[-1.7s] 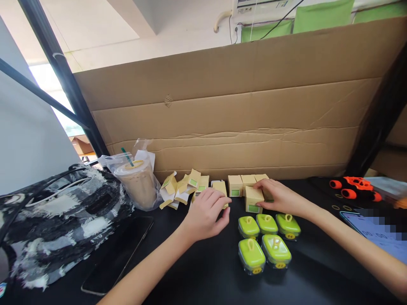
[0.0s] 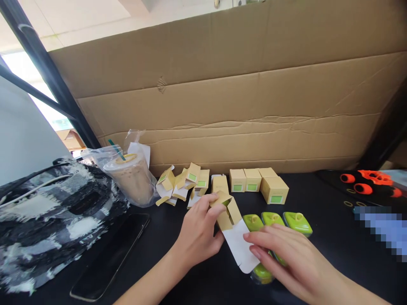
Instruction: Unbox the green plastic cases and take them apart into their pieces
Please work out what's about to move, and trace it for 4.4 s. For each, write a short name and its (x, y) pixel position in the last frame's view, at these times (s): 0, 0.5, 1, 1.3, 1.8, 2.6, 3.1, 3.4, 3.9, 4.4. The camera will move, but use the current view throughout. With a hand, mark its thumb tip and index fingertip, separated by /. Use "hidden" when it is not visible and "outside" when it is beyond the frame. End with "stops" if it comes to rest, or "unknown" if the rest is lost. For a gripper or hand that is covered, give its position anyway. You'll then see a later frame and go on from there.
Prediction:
small tan carton with green label: (230, 219) (240, 218) (244, 222) (247, 231) (232, 217) (236, 218) (239, 217) (232, 206) (202, 183) (211, 192)
green plastic case lid: hidden hidden (249, 228) (250, 223) (264, 191) (260, 205) stops
clear plastic case base: hidden hidden hidden hidden hidden hidden hidden (249, 225) (238, 189) (240, 207)
left hand: (219, 223)/(226, 209) (229, 229)/(239, 207) (233, 236)/(242, 239) (245, 243)/(247, 231) (231, 232)/(232, 206) (228, 224)/(228, 225) (229, 235)/(245, 229) (217, 214)/(226, 222) (205, 193)/(189, 173) (213, 192)/(208, 186)
right hand: (262, 250)/(248, 243) (271, 247)/(248, 237) (263, 231)/(253, 229) (258, 222)/(256, 222) (271, 181)/(272, 185) (261, 201)/(256, 200) (252, 257)/(238, 230) (249, 240)/(248, 233) (244, 191)/(245, 195) (237, 207)/(241, 208)

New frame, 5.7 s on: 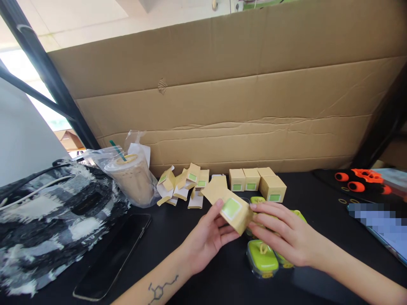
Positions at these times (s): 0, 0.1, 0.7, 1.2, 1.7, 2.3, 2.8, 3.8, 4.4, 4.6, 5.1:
small tan carton with green label: (231, 209) (231, 209) (232, 211) (232, 200) (235, 205) (234, 205) (195, 172) (184, 172) stops
small tan carton with green label: (273, 188) (273, 188) (273, 188) (273, 188) (273, 188) (273, 188) (273, 188) (273, 188) (249, 235) (243, 237) (235, 228)
left hand: (222, 201)/(237, 207) (222, 201)/(238, 207) (226, 204)/(242, 210) (219, 199)/(233, 201) (229, 206)/(239, 204) (226, 205)/(234, 202) (201, 174)/(194, 168) (195, 162)/(188, 154) (242, 254)/(244, 211) (232, 252)/(241, 213) (227, 242)/(237, 212)
right hand: (266, 232)/(250, 228) (264, 233)/(248, 232) (271, 240)/(248, 231) (265, 241)/(251, 234) (253, 261)/(242, 247) (252, 240)/(243, 221) (269, 259)/(260, 242) (268, 184)/(278, 172) (249, 254)/(243, 214) (250, 252)/(242, 219) (259, 278)/(270, 264)

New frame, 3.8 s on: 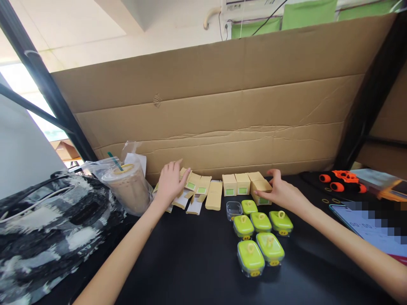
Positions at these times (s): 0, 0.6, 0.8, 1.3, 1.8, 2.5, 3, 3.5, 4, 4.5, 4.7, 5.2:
small tan carton with green label: (261, 191) (235, 234) (230, 238) (224, 230) (225, 225) (225, 225) (223, 218) (223, 216) (225, 217) (218, 210) (219, 215) (221, 217)
green plastic case with yellow loop: hidden hidden hidden hidden (230, 231) (247, 208) (265, 200) (265, 202) stops
left hand: (189, 170)/(183, 162) (231, 253)/(231, 213) (222, 253)/(229, 215) (218, 244)/(226, 215) (217, 240)/(221, 248) (222, 240)/(220, 215) (219, 220)/(205, 204) (215, 209)/(224, 212) (218, 213)/(229, 219) (208, 205)/(221, 205) (209, 205)/(223, 207) (213, 209)/(226, 213)
right hand: (257, 188)/(266, 176) (237, 253)/(231, 216) (238, 251)/(230, 220) (242, 271)/(253, 260) (241, 235)/(248, 236) (256, 196)/(259, 203) (265, 193)/(269, 197) (250, 220)/(241, 209) (250, 242)/(236, 234) (256, 249)/(241, 245) (245, 264)/(235, 259) (245, 252)/(230, 244)

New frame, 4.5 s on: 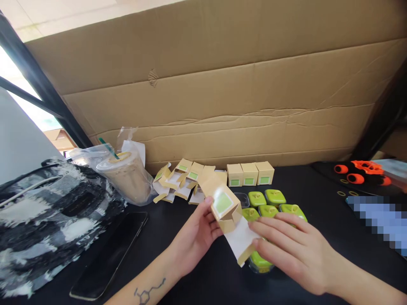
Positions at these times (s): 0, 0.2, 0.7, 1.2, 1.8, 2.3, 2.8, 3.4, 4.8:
small tan carton with green label: (224, 205) (225, 210) (227, 212) (233, 215) (175, 161) (169, 164) stops
small tan carton with green label: (265, 173) (265, 173) (265, 173) (265, 173) (265, 173) (264, 173) (270, 166) (243, 231) (233, 218)
left hand: (212, 197)/(226, 198) (214, 197)/(229, 200) (217, 202)/(232, 206) (229, 213)/(230, 207) (175, 148)/(174, 146) (176, 146)/(174, 144) (222, 196)/(227, 179) (238, 249)/(242, 213) (224, 235)/(224, 246)
right hand: (272, 252)/(251, 245) (257, 267)/(243, 258) (256, 252)/(237, 241) (252, 254)/(230, 247) (261, 249)/(244, 235) (260, 169)/(257, 162) (267, 174)/(264, 159) (250, 242)/(243, 213) (254, 229)/(262, 229)

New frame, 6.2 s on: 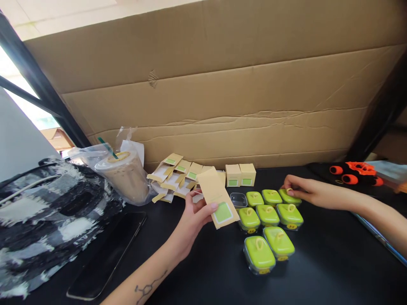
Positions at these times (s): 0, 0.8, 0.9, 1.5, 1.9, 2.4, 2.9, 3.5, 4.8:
small tan carton with green label: (217, 200) (230, 214) (231, 215) (227, 215) (230, 213) (238, 215) (236, 215) (234, 223) (204, 171)
left hand: (217, 200)/(204, 192) (224, 210)/(222, 208) (225, 211)/(223, 208) (221, 205)/(226, 209) (222, 207)/(231, 205) (226, 211)/(232, 208) (225, 208)/(241, 210) (228, 213)/(232, 206) (223, 216)/(227, 223)
right hand: (285, 188)/(292, 190) (267, 254)/(239, 241) (266, 254)/(240, 245) (255, 270)/(233, 261) (267, 264)/(243, 252) (272, 270)/(246, 257) (262, 268)/(235, 254) (264, 261)/(237, 247) (245, 170)/(243, 163)

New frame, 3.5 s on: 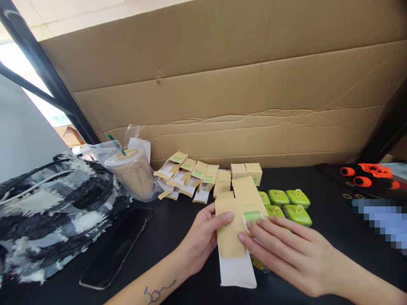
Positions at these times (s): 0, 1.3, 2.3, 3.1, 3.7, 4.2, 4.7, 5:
small tan carton with green label: (240, 222) (210, 169) stops
small tan carton with green label: (254, 173) (254, 173) (241, 217) (237, 215) (239, 214) (237, 206) (230, 203) (224, 195)
green plastic case with yellow loop: hidden hidden hidden (237, 219) (245, 222) (248, 223) (265, 165) (264, 183)
left hand: (235, 212)/(238, 205) (230, 215)/(233, 222) (227, 226)/(236, 201) (226, 226)/(235, 227) (234, 229)/(240, 230) (224, 220)/(233, 230) (220, 217)/(220, 193) (220, 211)/(209, 184)
right hand: (272, 261)/(244, 246) (250, 170)/(248, 163) (257, 223)/(244, 204) (255, 236)/(246, 227) (257, 230)/(243, 219) (263, 237)/(255, 237) (272, 161)/(274, 163) (259, 178)/(257, 175)

